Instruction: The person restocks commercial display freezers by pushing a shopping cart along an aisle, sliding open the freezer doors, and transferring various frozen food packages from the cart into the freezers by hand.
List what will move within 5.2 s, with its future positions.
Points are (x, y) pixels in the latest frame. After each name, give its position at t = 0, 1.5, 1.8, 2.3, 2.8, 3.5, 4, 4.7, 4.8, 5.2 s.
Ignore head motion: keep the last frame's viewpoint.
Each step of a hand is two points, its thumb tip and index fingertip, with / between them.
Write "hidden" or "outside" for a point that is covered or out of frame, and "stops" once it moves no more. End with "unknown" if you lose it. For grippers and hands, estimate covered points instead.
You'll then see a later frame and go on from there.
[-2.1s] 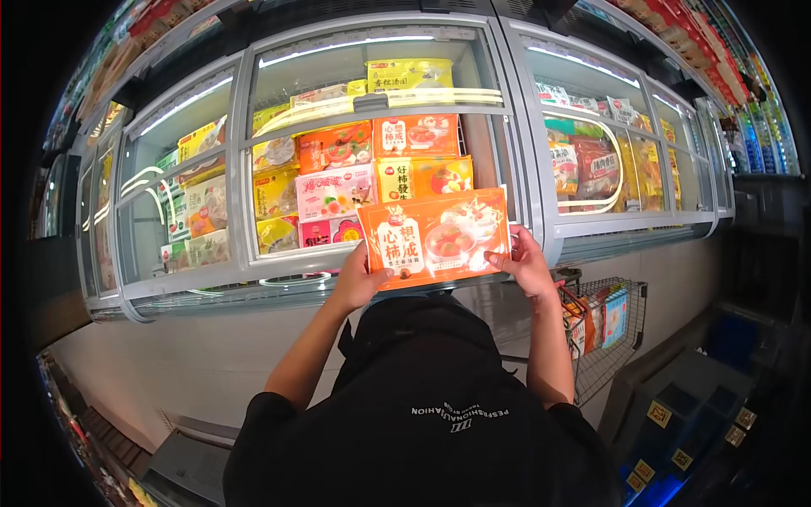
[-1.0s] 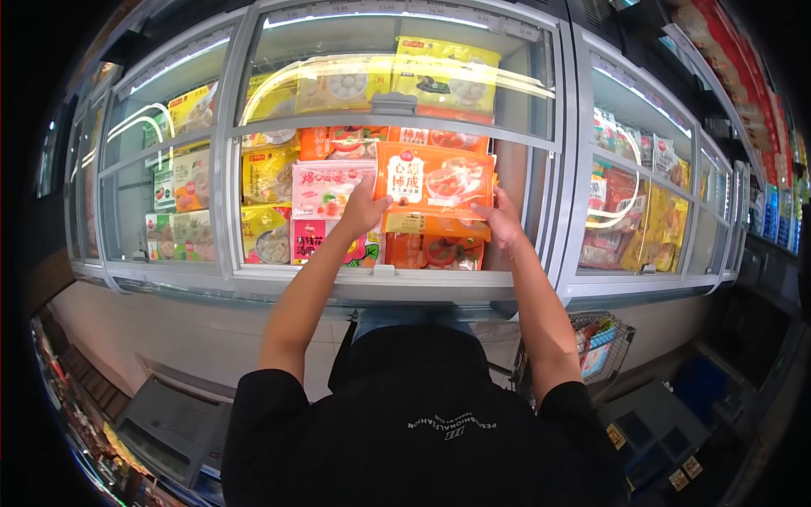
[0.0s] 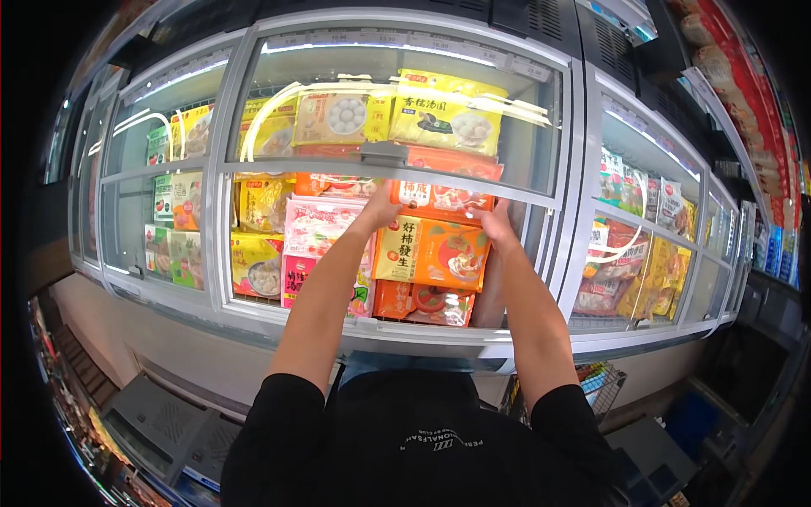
light blue tangyuan package: (592, 383) (592, 383) (592, 383) (592, 383) (582, 392) (572, 412) (561, 446) (389, 391) (384, 384) (386, 327)
left hand: (401, 203)/(398, 179) (487, 429)/(494, 421) (508, 460)/(514, 453) (563, 452)/(568, 443) (584, 406)/(588, 388) (581, 421)/(582, 418) (542, 470)/(559, 454) (337, 421)/(341, 396) (334, 414)/(338, 391) (338, 353)/(337, 326)
right hand: (468, 208)/(491, 193) (504, 487)/(506, 487) (508, 494)/(509, 493) (561, 454)/(563, 452) (574, 423)/(572, 423) (563, 438)/(563, 438) (550, 485)/(557, 483) (423, 442)/(439, 421) (420, 433)/(436, 410) (425, 373)/(438, 346)

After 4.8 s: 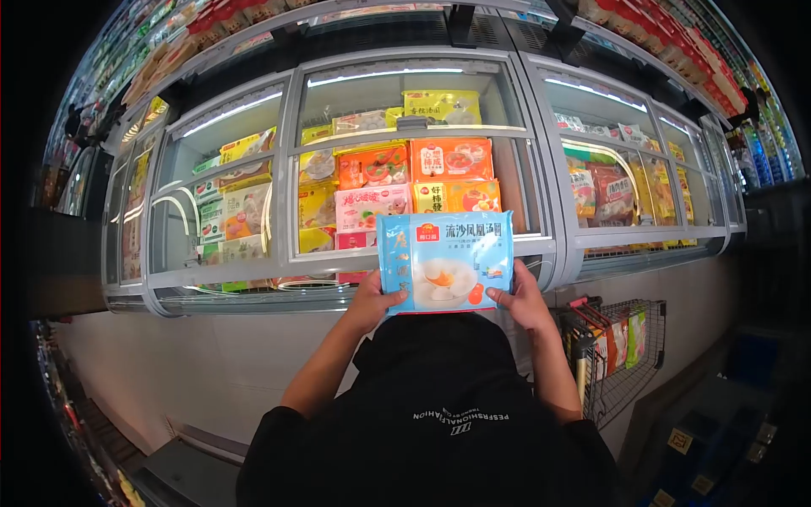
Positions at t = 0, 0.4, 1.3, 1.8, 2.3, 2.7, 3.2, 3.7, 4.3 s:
light blue tangyuan package: (446, 262) (438, 220) (444, 112) stops
sliding glass freezer door: (405, 104) (405, 104) (405, 104) (405, 104) (413, 103) (412, 113) (411, 163) (418, 187) (414, 191)
left hand: (407, 294)/(408, 270) (405, 241)/(400, 223) (419, 122)/(411, 110) (425, 146)/(419, 132) (411, 132)/(407, 107) (410, 158)/(405, 133) (411, 220)/(409, 195) (405, 244)/(411, 219) (408, 259)/(408, 230)
right hand: (488, 292)/(494, 262) (476, 234)/(479, 218) (471, 122)/(476, 108) (473, 138)/(472, 126) (430, 134)/(427, 108) (435, 156)/(422, 133) (432, 217)/(430, 193) (445, 246)/(432, 218) (449, 256)/(433, 229)

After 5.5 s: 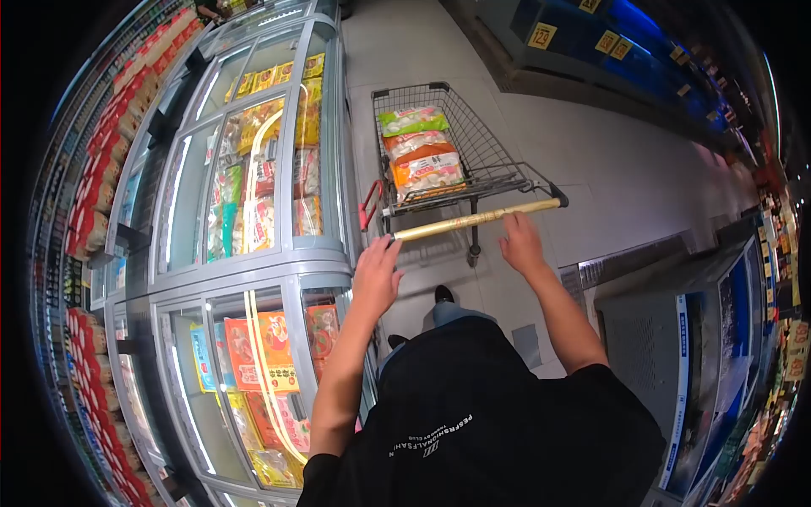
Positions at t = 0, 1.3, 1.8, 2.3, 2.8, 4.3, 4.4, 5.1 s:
wire shopping cart: (441, 152) (464, 141) (448, 144) stops
left hand: (399, 273)/(397, 240) (423, 229)/(415, 228) (408, 217)/(403, 215) (403, 202)/(399, 200) (389, 205)/(386, 204) (379, 206)/(377, 203) (380, 206)/(378, 203) (381, 213)/(379, 211)
right hand: (502, 239)/(507, 224) (532, 207)/(531, 204) (518, 210)/(518, 209) (505, 209)/(504, 208) (493, 222)/(493, 220) (470, 239)/(477, 234) (470, 241)/(479, 234) (473, 248)/(481, 242)

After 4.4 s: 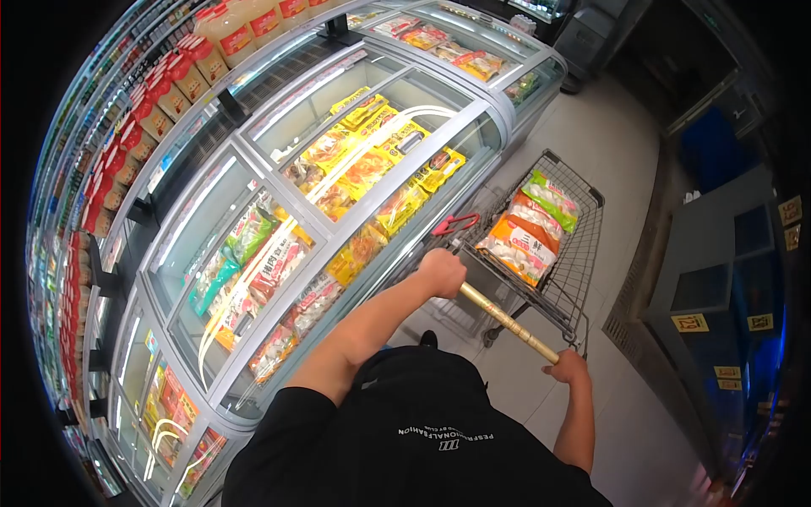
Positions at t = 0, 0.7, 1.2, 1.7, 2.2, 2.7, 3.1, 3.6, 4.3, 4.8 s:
sliding glass freezer door: (251, 275) (251, 275) (251, 275) (250, 281) (249, 284) (222, 252) (215, 240) (203, 235) (204, 218) (204, 218)
left hand: (448, 285)/(446, 281) (446, 296)/(444, 292) (409, 320)/(405, 290) (254, 341)/(232, 324) (231, 325)/(230, 318) (200, 275)/(199, 268) (196, 262)/(193, 256) (201, 269)/(187, 258) (257, 348)/(254, 344) (347, 319)/(351, 307)
right hand: (544, 372)/(557, 366) (545, 383)/(556, 377) (429, 307)/(432, 268) (284, 334)/(263, 308) (243, 312)/(237, 308) (213, 263)/(208, 259) (206, 249)/(201, 246) (212, 264)/(200, 250) (315, 298)/(314, 286) (464, 367)/(472, 363)

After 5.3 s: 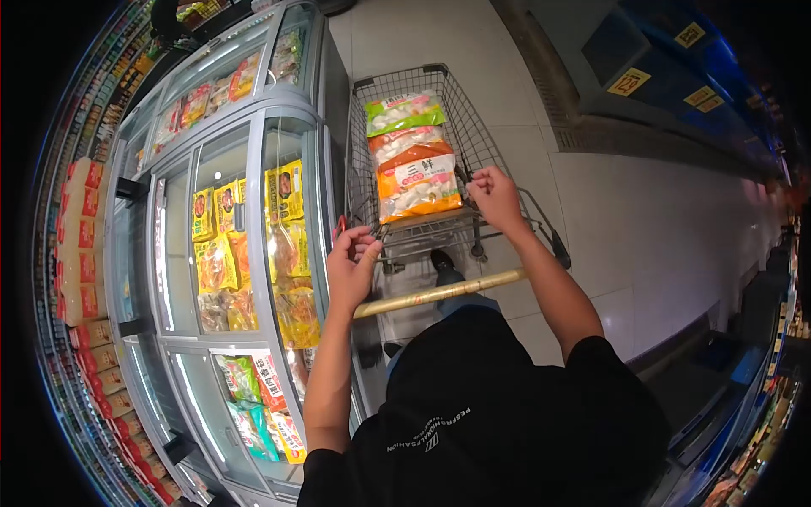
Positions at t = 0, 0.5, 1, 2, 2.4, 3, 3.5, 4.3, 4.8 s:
orange and white dumpling bag: (418, 186) (420, 183) (420, 185) (423, 180) (392, 163) (206, 409) (268, 453) (288, 435) (279, 439)
left hand: (379, 246)/(369, 230) (402, 197)/(393, 200) (401, 194)/(391, 201) (396, 184)/(396, 183) (345, 199)/(341, 198) (190, 443)/(185, 414) (258, 472)/(252, 455) (272, 455)/(268, 442) (266, 474)/(264, 457)
right hand: (468, 188)/(475, 181) (450, 182)/(455, 183) (443, 180)/(452, 181) (452, 165)/(452, 163) (457, 154)/(451, 142) (221, 402)/(207, 390) (267, 426)/(251, 428) (242, 387)/(257, 390) (245, 386)/(258, 390)

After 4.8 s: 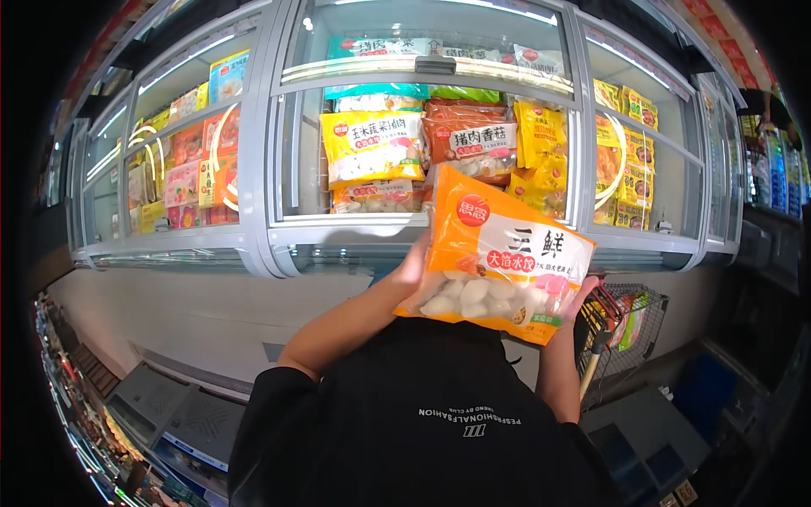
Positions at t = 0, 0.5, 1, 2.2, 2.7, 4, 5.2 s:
orange and white dumpling bag: (499, 260) (409, 162) (371, 181) (367, 216) stops
yellow and white dumpling bag: (373, 147) (373, 147) (373, 147) (374, 133) (378, 124) stops
left hand: (450, 230)/(477, 228) (364, 141)/(380, 139) (344, 150)/(348, 155) (350, 145)/(328, 142) (343, 116)/(332, 112) (350, 193)/(339, 190) (474, 137)/(485, 102)
right hand: (598, 281)/(561, 247) (479, 137)/(441, 140) (403, 158)/(391, 165) (404, 143)/(418, 143) (413, 130)/(424, 134) (458, 210)/(460, 205) (483, 146)/(471, 160)

